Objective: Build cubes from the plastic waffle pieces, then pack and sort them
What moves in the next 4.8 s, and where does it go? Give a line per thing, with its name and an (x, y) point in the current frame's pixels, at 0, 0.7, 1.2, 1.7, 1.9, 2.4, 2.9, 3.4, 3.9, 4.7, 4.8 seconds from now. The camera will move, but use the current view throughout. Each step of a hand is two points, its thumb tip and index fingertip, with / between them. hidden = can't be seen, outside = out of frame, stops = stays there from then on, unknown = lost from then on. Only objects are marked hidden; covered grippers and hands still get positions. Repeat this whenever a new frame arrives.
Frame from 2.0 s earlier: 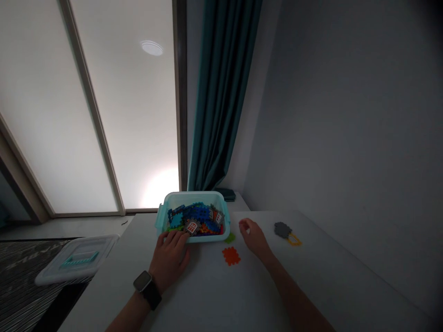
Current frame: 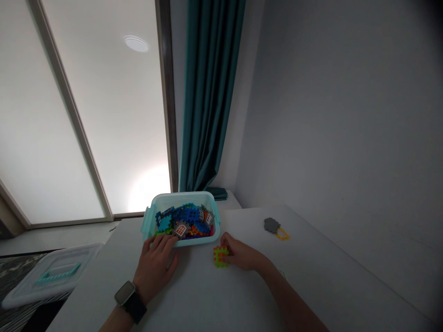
lime green waffle piece: (221, 256) (201, 211) stops
orange waffle piece: (221, 255) (205, 205) stops
gray waffle piece: (271, 225) (271, 225) (272, 224) (251, 237) (251, 235) (265, 244) (262, 247) (260, 246) (258, 230) (174, 226) (174, 226)
yellow open-frame waffle piece: (282, 234) (282, 234) hidden hidden hidden (257, 245) hidden hidden hidden (180, 202) (180, 202)
right hand: (223, 261)/(223, 248) (231, 203)/(229, 196) (276, 226)/(276, 218) (249, 243)/(250, 227) (248, 244)/(249, 230) (264, 237)/(259, 233) (260, 249)/(256, 237) (262, 256)/(258, 239) (256, 228)/(251, 226) (205, 202)/(199, 199) (220, 206)/(214, 204)

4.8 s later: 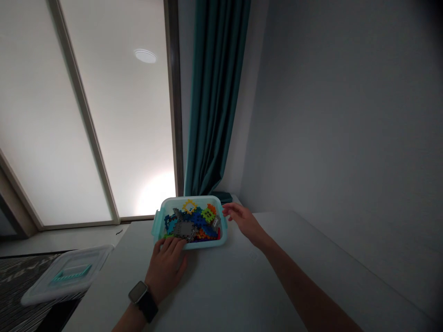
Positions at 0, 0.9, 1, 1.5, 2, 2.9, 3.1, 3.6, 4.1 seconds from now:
teal plastic storage bin: (190, 222) (190, 222) (190, 222) (190, 222) (190, 222) (194, 226) (194, 238) (196, 243) (200, 230)
small white window piece: hidden (264, 262) (259, 256) (257, 269) (207, 217) hidden hidden (202, 230) (202, 230)
pile of colorful waffle pieces: (192, 225) (192, 225) (192, 225) (192, 225) (192, 225) (196, 221) (194, 227) (196, 234) (199, 229)
right hand: (227, 211)/(221, 208) (264, 270)/(259, 263) (258, 263)/(253, 256) (257, 273)/(251, 268) (207, 219)/(206, 213) (225, 231)/(225, 214) (233, 226)/(227, 216) (236, 227)/(229, 214) (239, 226)/(235, 211)

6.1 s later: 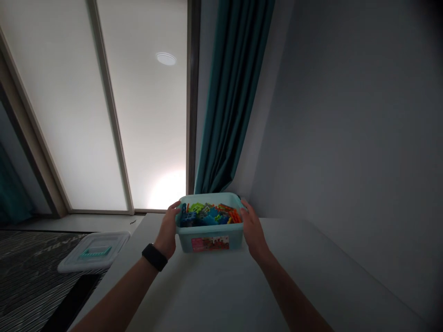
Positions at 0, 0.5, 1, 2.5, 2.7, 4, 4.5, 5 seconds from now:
pile of colorful waffle pieces: (210, 216) (211, 217) (209, 215) (206, 220) (207, 221) (208, 221) (209, 230) (209, 245)
left hand: (180, 206)/(183, 202) (185, 211)/(183, 203) (180, 210)/(180, 202) (174, 216)/(174, 203) (174, 215)/(176, 205) (194, 243)/(176, 216) (197, 243)/(178, 217) (182, 248)/(179, 221)
right hand: (241, 207)/(240, 199) (243, 211)/(242, 203) (249, 216)/(245, 205) (241, 222)/(242, 208) (242, 221)/(241, 209) (223, 236)/(241, 217) (223, 238)/(239, 218) unknown

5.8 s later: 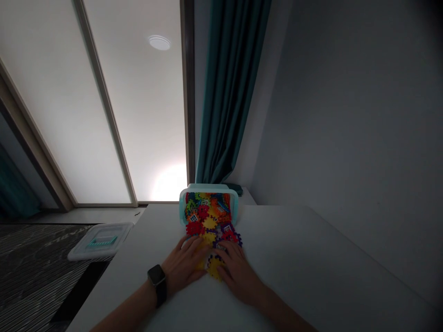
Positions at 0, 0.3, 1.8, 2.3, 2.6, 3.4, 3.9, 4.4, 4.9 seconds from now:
teal plastic storage bin: (209, 205) (209, 205) (208, 198) stops
pile of colorful waffle pieces: (210, 231) (210, 232) (208, 244) (207, 243) (206, 246) (201, 253) (201, 255) stops
left hand: (204, 278)/(212, 252) (191, 225)/(187, 210) (186, 218)/(181, 206) (181, 219)/(177, 204) (179, 219)/(177, 205) (171, 216)/(172, 206) (172, 216)/(176, 210) stops
right hand: (221, 267)/(213, 251) (240, 220)/(241, 209) (235, 218)/(234, 207) (235, 218)/(234, 207) (234, 220)/(234, 208) (230, 223)/(230, 212) (233, 223)/(232, 212) (233, 222)/(232, 212) (234, 219)/(233, 208)

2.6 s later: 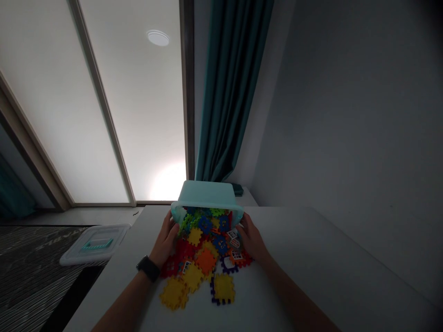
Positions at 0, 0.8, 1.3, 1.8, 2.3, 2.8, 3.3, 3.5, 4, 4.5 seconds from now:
pile of colorful waffle pieces: (206, 251) (201, 258) (201, 261) (200, 264) (200, 263) (200, 261) (199, 261) (199, 261) (199, 268) (199, 270)
left hand: (177, 223)/(175, 208) (168, 220)/(170, 209) (169, 220)/(174, 213) (170, 220)/(174, 216) (170, 220)/(174, 213) (169, 219)/(172, 208) stops
right hand: (236, 224)/(236, 211) (232, 227)/(231, 215) (235, 227)/(234, 215) (235, 225)/(234, 214) (236, 223)/(235, 211) (234, 218)/(233, 207) (233, 216)/(233, 204) (234, 215)/(233, 204) (236, 222)/(235, 212) (236, 219)/(235, 209)

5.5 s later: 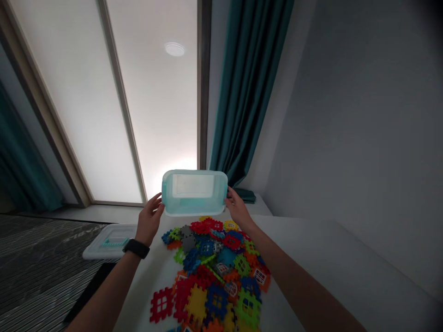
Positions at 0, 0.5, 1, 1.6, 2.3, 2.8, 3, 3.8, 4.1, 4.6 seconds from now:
teal plastic storage bin: (195, 193) (165, 204) stops
pile of colorful waffle pieces: (211, 273) (211, 273) (211, 273) (214, 274) (216, 265) (215, 266) (215, 266) (215, 270) stops
solid orange waffle piece: (228, 311) (228, 311) (228, 311) (228, 311) (217, 302) (230, 282) (234, 275) (246, 257) (232, 243) (227, 278)
left hand: (165, 204)/(161, 194) (136, 205)/(137, 203) (137, 213)/(133, 202) outside/(198, 274) outside/(204, 275) (181, 326)/(194, 269) (191, 301)/(200, 258) (195, 255)/(202, 253) (194, 250)/(196, 252) (187, 242)/(190, 236)
right hand: (224, 198)/(225, 187) (190, 191)/(189, 189) (195, 193)/(195, 187) (215, 230)/(210, 226) (210, 322)/(208, 305) (217, 275)/(213, 279) (228, 270)/(222, 267) (249, 255)/(249, 257) (234, 246)/(233, 247) (216, 224)/(209, 219)

